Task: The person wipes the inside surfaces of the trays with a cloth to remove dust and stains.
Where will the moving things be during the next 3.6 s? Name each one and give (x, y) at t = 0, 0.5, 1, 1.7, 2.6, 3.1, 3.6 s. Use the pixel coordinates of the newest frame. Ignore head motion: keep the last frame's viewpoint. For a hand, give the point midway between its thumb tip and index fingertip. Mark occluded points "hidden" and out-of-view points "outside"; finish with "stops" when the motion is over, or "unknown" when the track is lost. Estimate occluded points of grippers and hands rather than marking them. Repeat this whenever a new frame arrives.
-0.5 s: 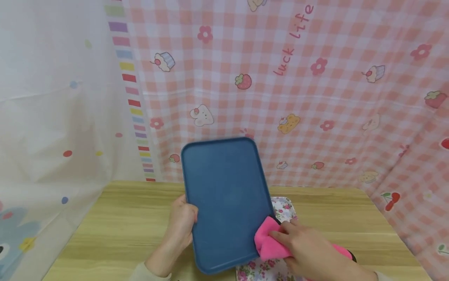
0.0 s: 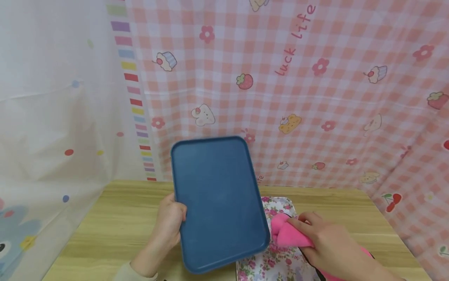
blue plastic tray: (218, 202) (206, 207) (196, 215) (190, 227) hidden hidden hidden
pink cleaning cloth: (302, 240) (332, 226) (351, 212) (353, 216) (349, 223) (345, 227) hidden
left hand: (189, 201) (176, 202) (168, 211) (164, 219) unknown
right hand: (289, 227) (312, 210) (334, 196) (335, 199) (334, 212) (333, 214) unknown

